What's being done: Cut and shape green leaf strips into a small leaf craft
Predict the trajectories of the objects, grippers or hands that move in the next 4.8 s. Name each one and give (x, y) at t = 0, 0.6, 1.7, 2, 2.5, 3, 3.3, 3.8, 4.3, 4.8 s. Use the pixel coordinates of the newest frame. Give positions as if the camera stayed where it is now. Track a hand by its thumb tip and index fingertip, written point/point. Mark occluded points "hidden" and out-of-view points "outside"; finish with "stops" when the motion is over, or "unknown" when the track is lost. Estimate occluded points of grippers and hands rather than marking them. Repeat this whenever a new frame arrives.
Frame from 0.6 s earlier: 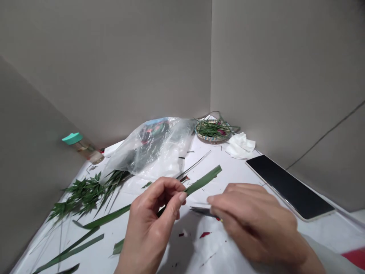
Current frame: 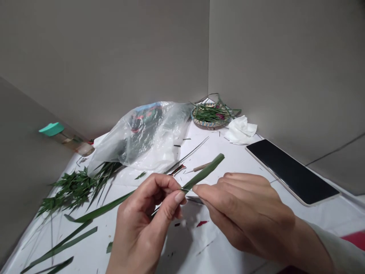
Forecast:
split green leaf strip with thin midrib: (187, 187) (186, 189) (188, 189) (190, 188) (186, 187) (181, 209) (210, 226) (186, 190) (187, 194) (177, 196)
left hand: (182, 188)/(180, 200) (180, 193)/(180, 198) (184, 196)/(190, 193) (184, 198)/(189, 199) (175, 195)/(183, 195) (155, 210)/(167, 229) (170, 248)/(200, 220) (200, 214)/(194, 217) (191, 217)/(196, 226) (185, 213)/(187, 229)
right hand: (208, 196)/(196, 197) (207, 203)/(195, 205) (210, 200)/(187, 180) (212, 198)/(191, 181) (208, 190)/(190, 185) (198, 197)/(192, 202) (191, 205)/(192, 220) (178, 203)/(194, 213) (187, 204)/(190, 216) (191, 197)/(184, 213)

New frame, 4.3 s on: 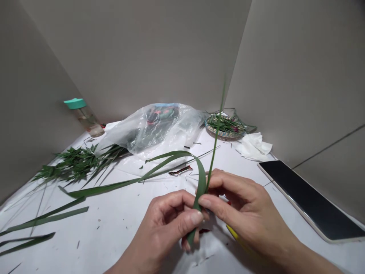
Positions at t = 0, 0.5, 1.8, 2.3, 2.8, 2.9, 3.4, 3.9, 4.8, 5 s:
split green leaf strip with thin midrib: (201, 185) (190, 186) (194, 191) (195, 191) (194, 192) (193, 192) (186, 186) (188, 189) (194, 191) (194, 191)
left hand: (205, 208)/(206, 222) (196, 205)/(196, 224) unknown
right hand: (200, 196)/(202, 209) (204, 191)/(195, 205) (202, 194)/(198, 200) (199, 189)/(203, 204) (198, 183)/(204, 201) (197, 183)/(203, 201) (207, 194)/(193, 180) (202, 209)/(192, 198) (200, 189)/(202, 200) (201, 193)/(202, 200)

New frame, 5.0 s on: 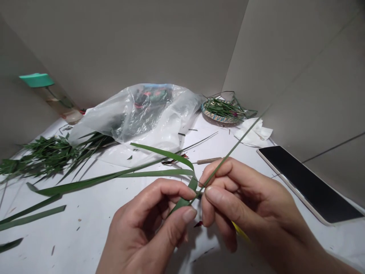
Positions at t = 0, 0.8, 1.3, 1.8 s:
split green leaf strip with thin midrib: (193, 186) (185, 181) stops
left hand: (198, 205)/(195, 202) (184, 196)/(177, 195) (181, 195)/(180, 193) (182, 194)/(176, 191)
right hand: (202, 188)/(203, 198) (198, 215)/(196, 237) (203, 215)/(184, 212) (202, 204)/(195, 231)

